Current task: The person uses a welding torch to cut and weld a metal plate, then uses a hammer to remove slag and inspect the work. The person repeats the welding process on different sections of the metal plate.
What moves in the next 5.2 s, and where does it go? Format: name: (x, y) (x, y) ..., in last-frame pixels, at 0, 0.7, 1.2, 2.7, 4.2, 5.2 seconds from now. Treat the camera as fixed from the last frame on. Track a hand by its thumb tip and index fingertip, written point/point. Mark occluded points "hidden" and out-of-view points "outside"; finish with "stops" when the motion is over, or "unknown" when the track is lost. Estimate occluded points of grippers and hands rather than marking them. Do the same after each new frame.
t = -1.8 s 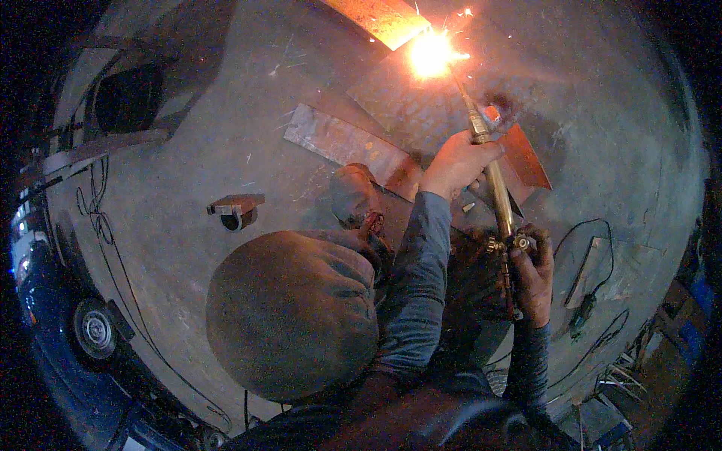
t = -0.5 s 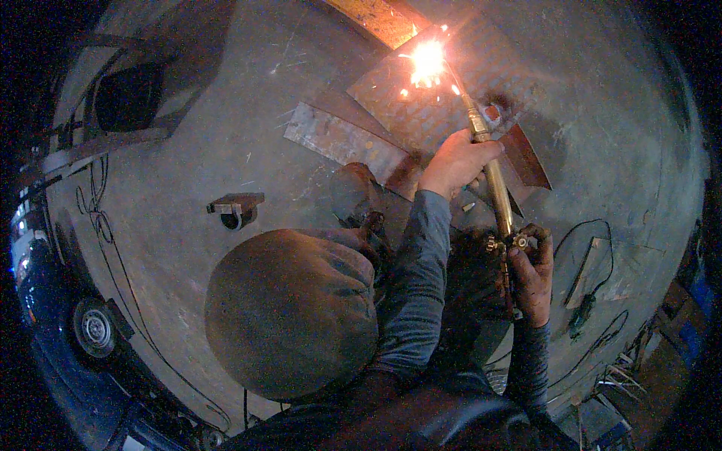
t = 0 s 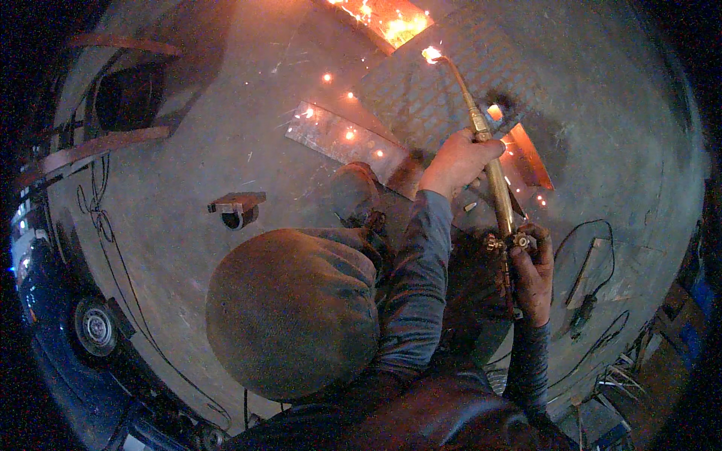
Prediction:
brass cutting torch: (498, 182) (498, 180) (498, 180) (498, 181) (498, 182) (650, 324)
left hand: (501, 144)/(494, 152) (501, 145)/(493, 150) (500, 145)/(494, 151) (500, 143)/(491, 150) (498, 144)/(491, 150) (614, 369)/(600, 341)
right hand: (516, 245)/(522, 225) (514, 247)/(527, 225) (515, 247)/(521, 227) (515, 245)/(523, 226) (513, 245)/(526, 222) (622, 369)/(641, 340)

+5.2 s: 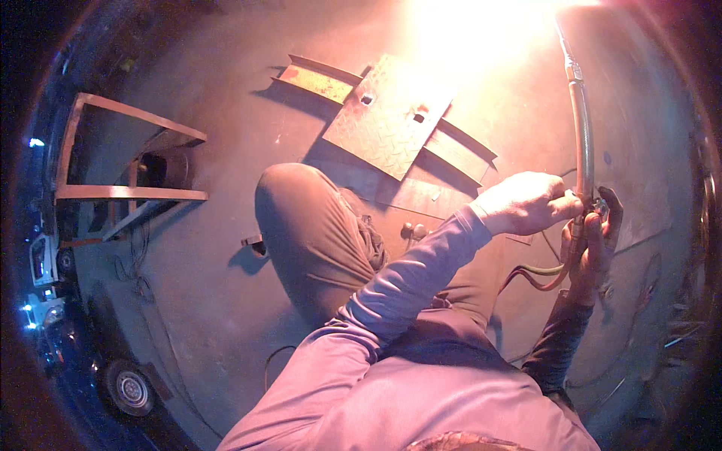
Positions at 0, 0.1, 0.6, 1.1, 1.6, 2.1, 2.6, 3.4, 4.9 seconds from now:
brass cutting torch: (584, 152) (591, 165) (588, 149) (565, 168) (571, 164) hidden hidden hidden hidden
left hand: (577, 206)/(555, 204) (583, 217)/(563, 219) (573, 213)/(562, 194) (563, 231)/(544, 223) (551, 217)/(546, 201) (360, 256)/(380, 242) unknown
right hand: (594, 209)/(605, 183) (602, 230)/(609, 199) (593, 215)/(591, 197) (584, 226)/(585, 210) (568, 200)/(546, 207) unknown

